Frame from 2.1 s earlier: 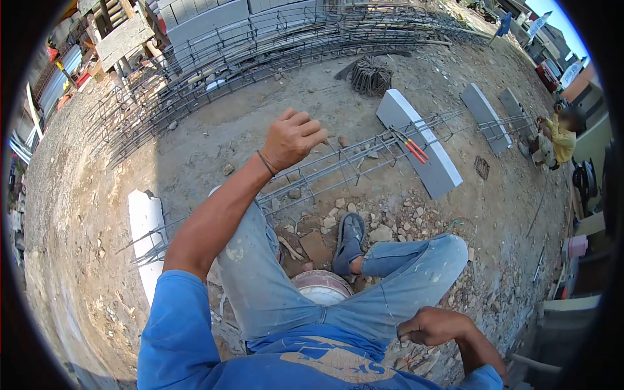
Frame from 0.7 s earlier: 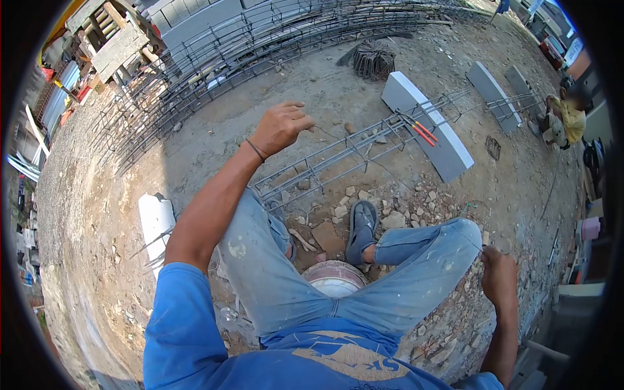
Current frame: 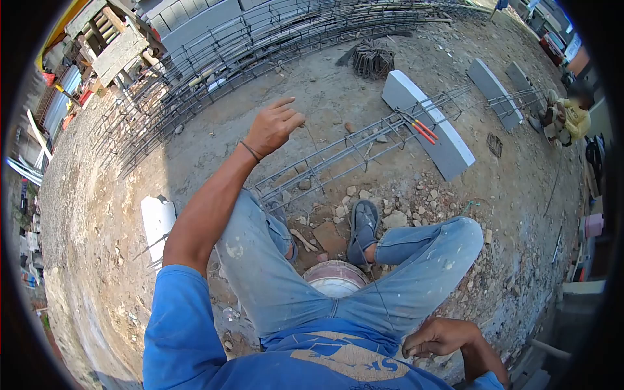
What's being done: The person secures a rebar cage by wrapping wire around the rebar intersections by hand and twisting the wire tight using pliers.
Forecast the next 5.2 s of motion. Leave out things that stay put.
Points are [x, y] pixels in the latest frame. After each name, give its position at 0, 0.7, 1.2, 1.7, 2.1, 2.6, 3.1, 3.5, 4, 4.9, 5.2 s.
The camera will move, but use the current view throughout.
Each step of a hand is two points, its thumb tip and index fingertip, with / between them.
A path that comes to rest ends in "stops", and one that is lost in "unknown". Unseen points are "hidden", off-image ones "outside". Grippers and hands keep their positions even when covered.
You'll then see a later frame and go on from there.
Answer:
long thin tie wire: [355, 239] [411, 178] [403, 265] [376, 232] [380, 219] [374, 219] [375, 221] [369, 225] [353, 222] [356, 206] [354, 201]
left hand: [291, 121]/[300, 121] [290, 118]/[293, 120] [313, 142]/[318, 144] [317, 173]/[320, 172] [328, 178]/[328, 187] [322, 188]/[319, 178] [323, 189]/[319, 186] [320, 191]/[317, 186] [317, 190]/[297, 178] [320, 188]/[314, 191] [322, 188]/[314, 191]
right hand: [416, 347]/[412, 343] [517, 252]/[510, 266] [434, 307]/[432, 300] [347, 193]/[342, 190] [357, 203]/[352, 204] [343, 208]/[340, 210] [341, 209]/[338, 211] [332, 217]/[331, 219] [324, 217]/[328, 219] [319, 193]/[318, 196] [327, 184]/[328, 184]

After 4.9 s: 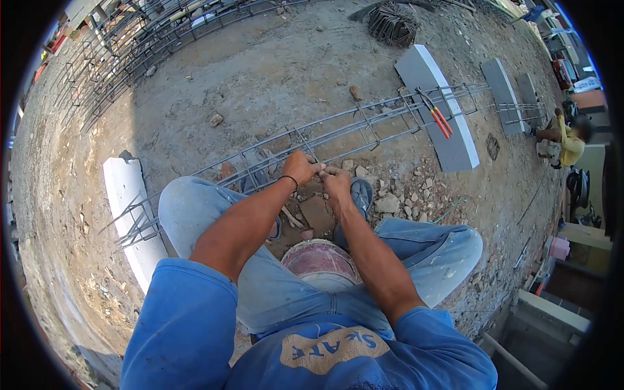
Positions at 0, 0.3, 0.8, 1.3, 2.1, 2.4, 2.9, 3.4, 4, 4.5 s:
long thin tie wire: [361, 193] [361, 189] [352, 189] [349, 192] [343, 203] [345, 202] [351, 207] [357, 197] [359, 192] [357, 189]
right hand: [320, 170]/[317, 173] [334, 165]/[334, 164] [319, 163]/[322, 161] [317, 165]/[320, 162] [318, 164]/[320, 164] [320, 165]/[321, 163] [321, 170]/[322, 166] [319, 168]/[318, 166] [330, 164]/[332, 162] [322, 164]/[320, 152]

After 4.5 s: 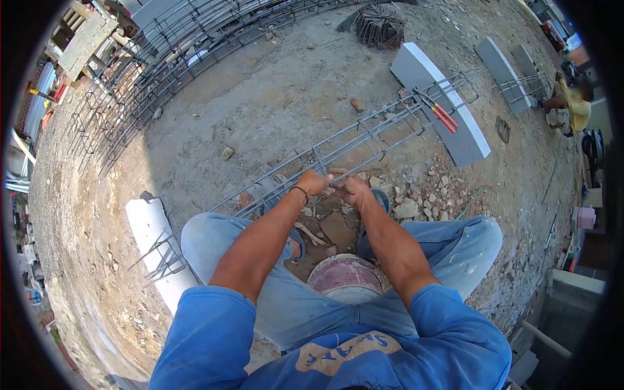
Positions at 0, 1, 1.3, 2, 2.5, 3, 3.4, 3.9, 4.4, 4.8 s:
pliers with red and yellow handles: [436, 110] [436, 110] [436, 110] [436, 110] [436, 110] [436, 110] [436, 110] [436, 110] [433, 108] [425, 120]
long thin tie wire: [371, 201] [359, 187] [364, 208] [366, 211] [366, 218] [365, 214] [363, 214] [373, 246] [369, 245] [384, 260]
right hand: [333, 181]/[330, 170] [321, 171]/[328, 171] [331, 183]/[337, 185] [332, 189]/[335, 189] [336, 188]/[336, 187] [338, 192]/[339, 190] [337, 185]/[335, 189] [393, 158]/[394, 159] [433, 113]/[439, 109] [419, 129]/[426, 133]

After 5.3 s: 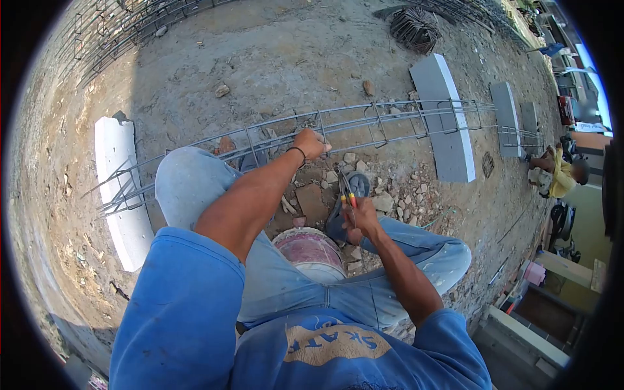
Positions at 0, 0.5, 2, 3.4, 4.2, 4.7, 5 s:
pliers with red and yellow handles: [347, 195] [341, 189] [365, 171] [343, 186] [342, 187] [332, 203] [355, 169]
long thin tie wire: [369, 244] [369, 246] [372, 245] [408, 273] [419, 272] [430, 287] [423, 278]
left hand: [329, 147]/[324, 146] [332, 147]/[325, 149] [334, 147]/[326, 148] [330, 146]/[323, 145] [327, 146]/[322, 145] [326, 140]/[315, 142] [358, 159]/[354, 164]
right hand: [345, 204]/[346, 208] [339, 205]/[336, 204] [371, 186]/[380, 171] [360, 193]/[342, 208] [347, 200]/[341, 206] [350, 223]/[345, 227] [359, 201]/[367, 195]

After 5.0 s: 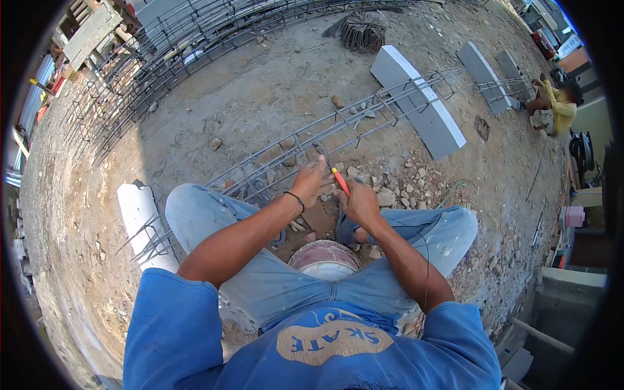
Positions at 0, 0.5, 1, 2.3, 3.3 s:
pliers with red and yellow handles: [333, 171] [312, 197] [318, 214] [381, 190] [381, 190]
long thin tie wire: [426, 248] [414, 261] [407, 256] [416, 247] [404, 229]
left hand: [323, 158]/[327, 165] [307, 189]/[309, 199] [300, 198]/[302, 210] [306, 179]/[311, 179] [275, 174]/[268, 178]
right hand: [337, 193]/[345, 186] [316, 227]/[328, 219] [323, 231]/[326, 230] [315, 200]/[318, 185] [325, 186]/[322, 188]

